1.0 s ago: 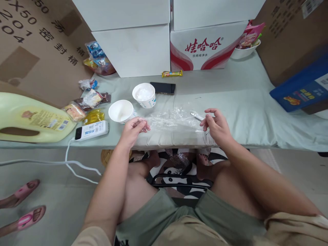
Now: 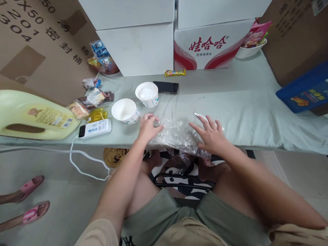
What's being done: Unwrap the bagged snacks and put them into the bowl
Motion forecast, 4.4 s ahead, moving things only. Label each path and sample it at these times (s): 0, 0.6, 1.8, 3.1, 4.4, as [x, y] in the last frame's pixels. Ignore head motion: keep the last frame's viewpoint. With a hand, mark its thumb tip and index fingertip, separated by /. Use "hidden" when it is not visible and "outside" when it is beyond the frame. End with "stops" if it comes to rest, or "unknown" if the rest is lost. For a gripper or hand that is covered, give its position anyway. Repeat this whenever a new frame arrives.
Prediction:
clear plastic wrap sheet: [177, 137] [174, 124] [185, 127] [182, 125] [169, 126]
left hand: [161, 125]/[158, 121] [155, 113]/[161, 110] [169, 111]/[171, 119] [169, 116]/[169, 119] [166, 113]/[166, 114]
right hand: [198, 141]/[190, 122] [183, 128]/[183, 129] [198, 115]/[195, 111] [198, 113]/[195, 121] [167, 123]/[177, 124]

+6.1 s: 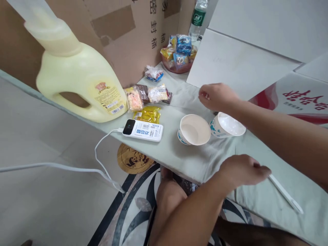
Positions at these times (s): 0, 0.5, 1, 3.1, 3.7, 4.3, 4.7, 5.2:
pink plastic bowl: [177, 65] [173, 67] [165, 72] [325, 135] [322, 155] stops
pile of wrapped snacks: [178, 49] [179, 51] [169, 55] [193, 88] stops
paper cup holding plastic wrap: [228, 126] [228, 126] [228, 126] [228, 126] [228, 126] [266, 137] [273, 138] [273, 138]
blue snack packet: hidden hidden hidden [204, 118] [204, 118] [204, 118] [204, 118] [212, 115]
clear plastic wrap sheet: hidden hidden hidden [204, 117] [204, 117] [204, 117] [204, 117] [212, 114]
right hand: [200, 98]/[199, 98] [174, 74]/[175, 67] [170, 76]/[168, 75] [324, 149]/[315, 151] [299, 178]/[297, 167] [301, 177]/[295, 165] [305, 190]/[320, 181] [301, 189]/[312, 181]

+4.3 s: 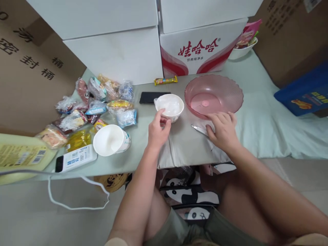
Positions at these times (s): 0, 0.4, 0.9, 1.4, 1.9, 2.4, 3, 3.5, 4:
blue snack packet: [127, 118] [127, 118] [128, 114] [184, 124] [194, 133] [185, 136] [171, 131] [166, 128] [188, 144]
clear plastic wrap sheet: [127, 117] [127, 117] [128, 112] [189, 125] [197, 134] [187, 136] [173, 130] [168, 128] [188, 141]
white pen knife: [200, 130] [200, 130] [200, 130] [200, 130] [200, 130] [200, 130] [202, 135] [196, 144] [215, 143]
left hand: [169, 121]/[166, 110] [149, 121]/[134, 112] [143, 121]/[134, 113] [187, 158]/[194, 141] [193, 145]/[182, 129] [188, 138]/[178, 124] [176, 141]/[164, 122] [173, 134]/[159, 123] [184, 142]/[179, 132]
right hand: [209, 124]/[203, 116] [202, 136]/[196, 128] [200, 137]/[195, 130] [217, 139]/[199, 123] [197, 134]/[204, 131] [190, 141]/[194, 140] [204, 138]/[199, 138] [200, 143]/[195, 144] [214, 129]/[210, 124]

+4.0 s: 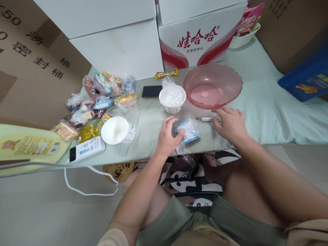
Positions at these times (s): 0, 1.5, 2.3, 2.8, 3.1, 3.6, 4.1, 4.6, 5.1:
blue snack packet: [188, 132] [180, 126] [181, 129] [181, 130] [181, 130] [187, 130] [199, 114] [205, 98] [205, 98]
clear plastic wrap sheet: [188, 129] [176, 126] [179, 136] [181, 142] [181, 143] [175, 141] [177, 136] [181, 138] [176, 139]
left hand: [184, 130]/[179, 121] [151, 126]/[150, 123] [168, 138]/[170, 137] [169, 150]/[173, 147] [169, 141]/[165, 125] [169, 123]/[166, 125] [160, 119]/[156, 124] [163, 121]/[160, 124] [153, 119]/[151, 123]
right hand: [214, 118]/[210, 113] [216, 122]/[209, 124] [205, 142]/[202, 149] [199, 136]/[193, 128] [199, 128]/[193, 121] [188, 138]/[181, 124] [204, 119]/[203, 115] [219, 108]/[218, 97] [197, 151]/[184, 136]

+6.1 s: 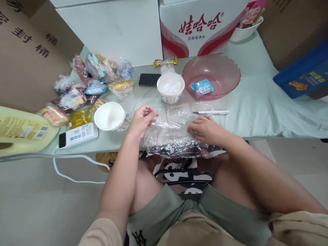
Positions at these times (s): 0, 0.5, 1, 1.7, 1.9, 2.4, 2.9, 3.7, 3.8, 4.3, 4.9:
clear plastic wrap sheet: [173, 133] [173, 133] [177, 128] [171, 122] [179, 120] [171, 117] [170, 120] [169, 132] [172, 134] [174, 127] [174, 123]
left hand: [159, 112]/[153, 113] [150, 108]/[146, 104] [164, 145]/[170, 140] [155, 127]/[156, 127] [162, 138]/[159, 122] [147, 116]/[144, 115] [147, 114]/[145, 120] [155, 122]/[151, 109] [155, 122]/[154, 110] [162, 122]/[144, 99] [169, 116]/[167, 114]
right hand: [197, 134]/[189, 133] [197, 134]/[189, 131] [195, 129]/[188, 127] [191, 133]/[185, 135] [205, 114]/[203, 115] [199, 120]/[200, 107] [197, 115]/[194, 105] [191, 140]/[189, 138] [189, 133]/[189, 131] [184, 127]/[184, 128] [186, 121]/[178, 113]

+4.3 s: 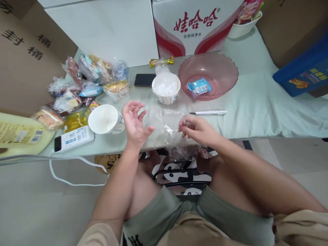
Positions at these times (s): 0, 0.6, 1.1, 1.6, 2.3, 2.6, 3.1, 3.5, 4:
clear plastic wrap sheet: [169, 130] [170, 126] [171, 131] [168, 122] [171, 123] [173, 125] [179, 112] [172, 116] [138, 87]
left hand: [154, 126]/[137, 101] [164, 119]/[162, 116] [155, 116]/[157, 121] [159, 121]/[154, 107] [163, 120]/[161, 115] [163, 126]/[162, 124] [166, 119]/[162, 116] [173, 115]/[170, 116] [136, 90]/[126, 93]
right hand: [179, 130]/[180, 130] [181, 123]/[174, 115] [187, 114]/[183, 109] [180, 122]/[182, 105] [181, 118]/[179, 114] [185, 120]/[187, 120] [185, 117]/[192, 116] [179, 114]/[182, 115] [178, 117]/[176, 118]

